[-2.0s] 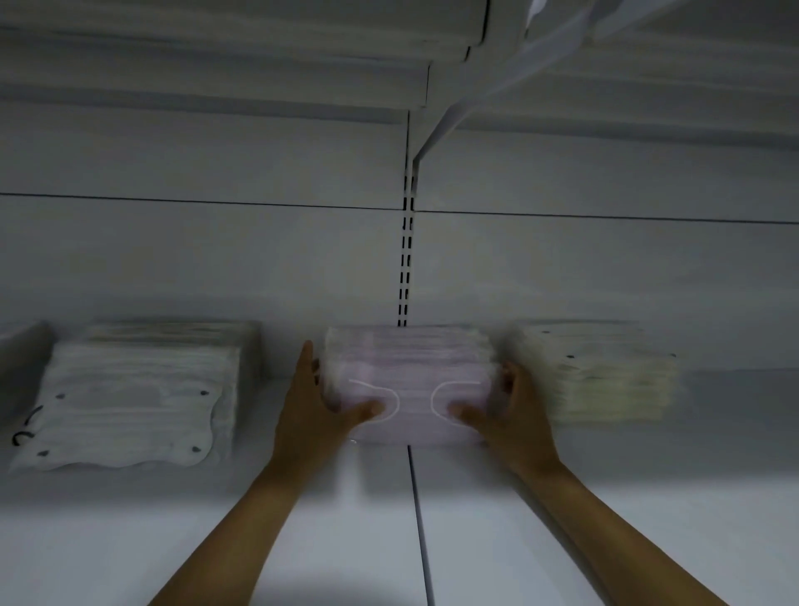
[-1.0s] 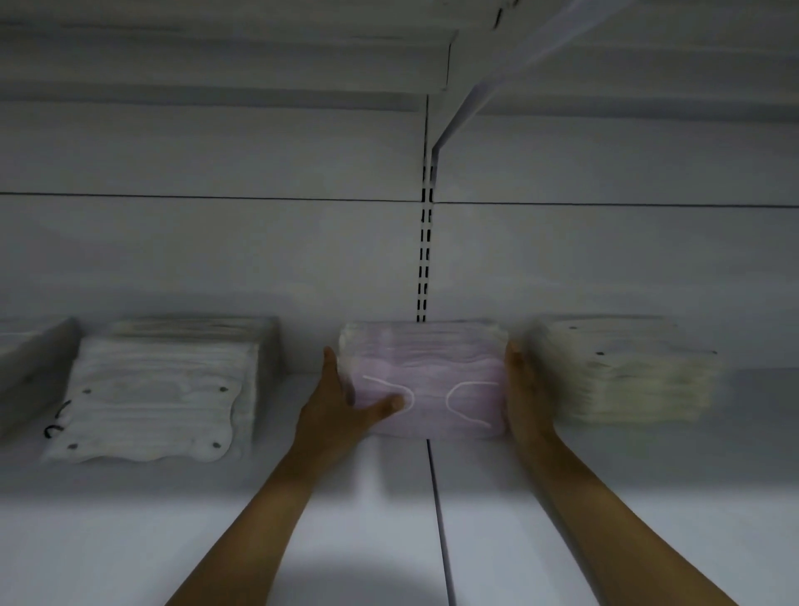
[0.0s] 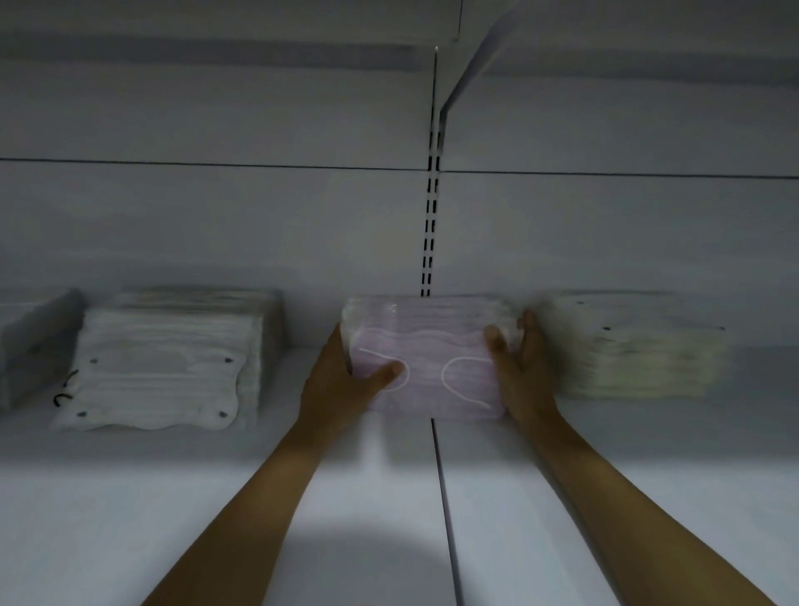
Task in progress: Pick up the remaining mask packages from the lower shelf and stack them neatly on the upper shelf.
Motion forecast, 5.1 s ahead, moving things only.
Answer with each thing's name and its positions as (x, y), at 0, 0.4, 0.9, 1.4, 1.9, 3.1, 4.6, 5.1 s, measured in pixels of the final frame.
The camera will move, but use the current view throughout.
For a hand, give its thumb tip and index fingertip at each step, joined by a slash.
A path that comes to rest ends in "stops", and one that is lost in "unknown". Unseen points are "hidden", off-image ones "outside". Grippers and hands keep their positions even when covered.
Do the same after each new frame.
left hand: (406, 367)/(364, 316) (402, 360)/(352, 315) (431, 396)/(413, 327) (429, 406)/(408, 331) (427, 397)/(409, 330) (404, 350)/(342, 322) (382, 399)/(333, 314) (375, 392)/(325, 313)
right hand: (481, 324)/(516, 309) (443, 393)/(473, 296) (450, 352)/(470, 289) (417, 398)/(405, 300) (443, 361)/(463, 292) (537, 306)/(486, 328) (476, 382)/(531, 314) (472, 393)/(515, 323)

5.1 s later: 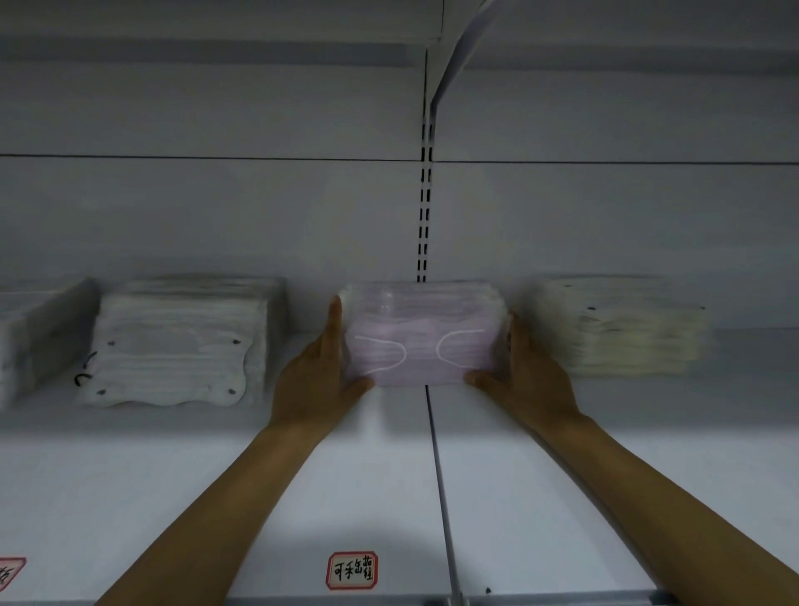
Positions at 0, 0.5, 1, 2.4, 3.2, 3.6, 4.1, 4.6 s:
left hand: (374, 370)/(326, 296) (368, 345)/(307, 296) (356, 340)/(319, 311) (391, 390)/(325, 297) (393, 386)/(331, 296) (388, 377)/(329, 299) (394, 384)/(321, 302) (411, 357)/(362, 273)
right hand: (465, 371)/(506, 306) (468, 348)/(518, 309) (476, 344)/(498, 325) (461, 364)/(518, 301) (423, 364)/(431, 304) (426, 385)/(415, 317) (428, 385)/(416, 319) (453, 366)/(447, 302)

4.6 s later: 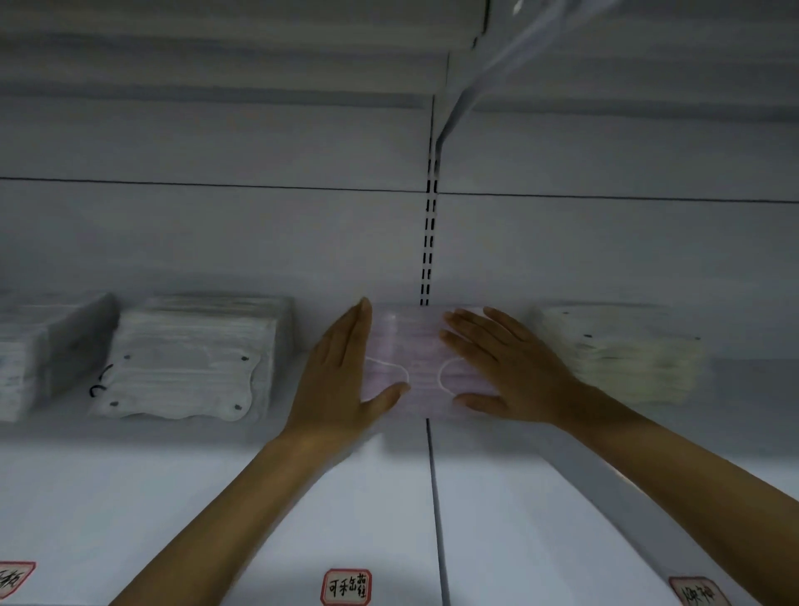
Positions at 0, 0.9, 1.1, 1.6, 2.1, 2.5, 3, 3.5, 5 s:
stack of cream mask packages: (621, 354) (621, 354) (620, 358) (622, 360) (635, 356) (637, 366) (638, 356) (640, 360) (648, 369)
left hand: (411, 378)/(367, 297) (675, 323)/(627, 293) (643, 352)/(595, 330) (649, 367)/(602, 341) (645, 350)/(549, 313) (643, 378)/(529, 325) (635, 367)/(561, 328) (651, 346)/(541, 316) (698, 409)/(653, 336)
right hand: (452, 388)/(447, 326) (746, 342)/(721, 335) (724, 325)/(689, 355) (699, 325)/(642, 353) (682, 369)/(675, 347) (718, 388)/(687, 339) (725, 384)/(683, 338) (712, 333)/(702, 320) (753, 321)/(682, 331)

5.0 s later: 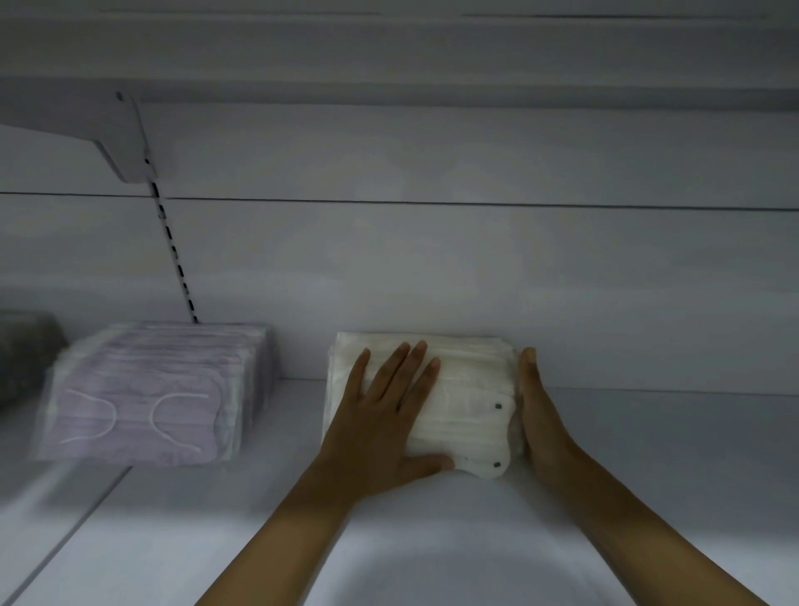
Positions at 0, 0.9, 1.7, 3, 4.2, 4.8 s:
stack of cream mask packages: (424, 402) (424, 400) (427, 419) (422, 400) (429, 401) (429, 401)
single purple mask package: hidden hidden hidden hidden (128, 438) (77, 378)
left hand: (454, 456)/(430, 363) (451, 454)/(421, 361) (401, 406)/(300, 341) (378, 441)/(308, 347) (57, 484)/(88, 454) (60, 366)/(67, 360)
right hand: (524, 350)/(475, 357) (410, 414)/(420, 330) (466, 467)/(532, 371) (451, 447)/(533, 354) (160, 469)/(219, 466) (22, 352)/(91, 295)

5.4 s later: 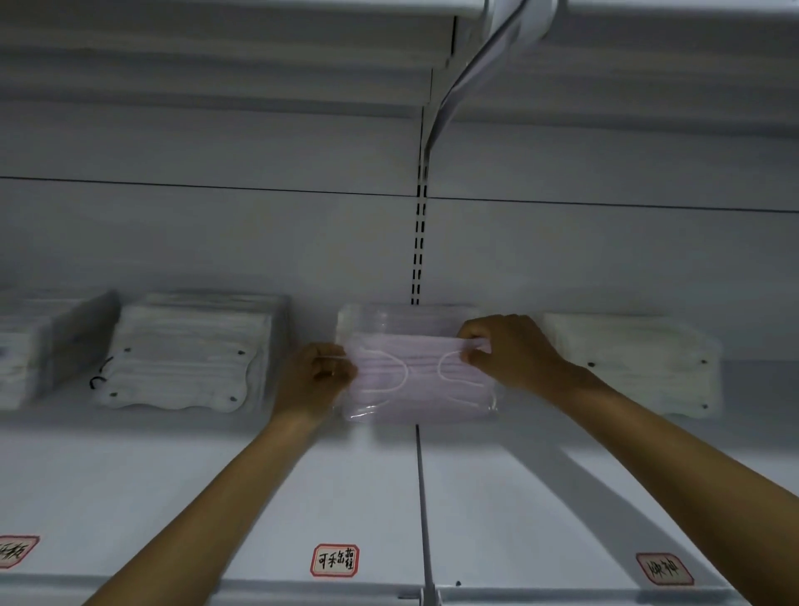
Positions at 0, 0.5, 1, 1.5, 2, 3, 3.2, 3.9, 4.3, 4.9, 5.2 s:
stack of purple mask packages: (415, 350) (418, 367) (415, 354) stops
stack of cream mask packages: (634, 364) (634, 364) (634, 364) (634, 364) (634, 364) (634, 364) (634, 364) (634, 364) (634, 364) (619, 366) (615, 363)
left hand: (349, 375)/(342, 356) (385, 422)/(328, 337) (377, 383)/(318, 325) (392, 388)/(326, 321) (390, 371)/(327, 330) (395, 373)/(316, 307) (384, 362)/(312, 321) (369, 331)/(318, 309) (470, 306)/(416, 260) (624, 415)/(536, 330) (639, 407)/(524, 345)
right hand: (460, 352)/(458, 340) (462, 418)/(496, 342) (449, 391)/(497, 339) (430, 400)/(472, 333) (365, 348)/(385, 291) (440, 380)/(490, 310) (449, 387)/(506, 331) (455, 352)/(496, 329) (526, 324)/(553, 290) (691, 416)/(733, 348) (692, 406)/(690, 350)

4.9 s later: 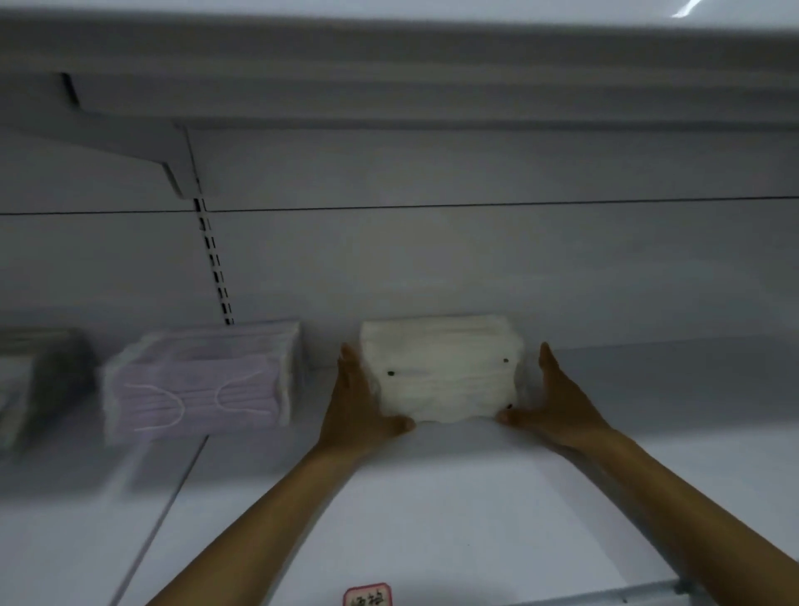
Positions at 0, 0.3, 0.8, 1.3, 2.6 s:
left hand: (423, 424)/(339, 343) (431, 415)/(344, 357) (415, 379)/(373, 349) (432, 414)/(358, 350) (414, 415)/(344, 359)
right hand: (494, 416)/(544, 341) (485, 408)/(513, 345) (494, 333)/(495, 339) (507, 313)/(523, 306) (492, 414)/(517, 344)

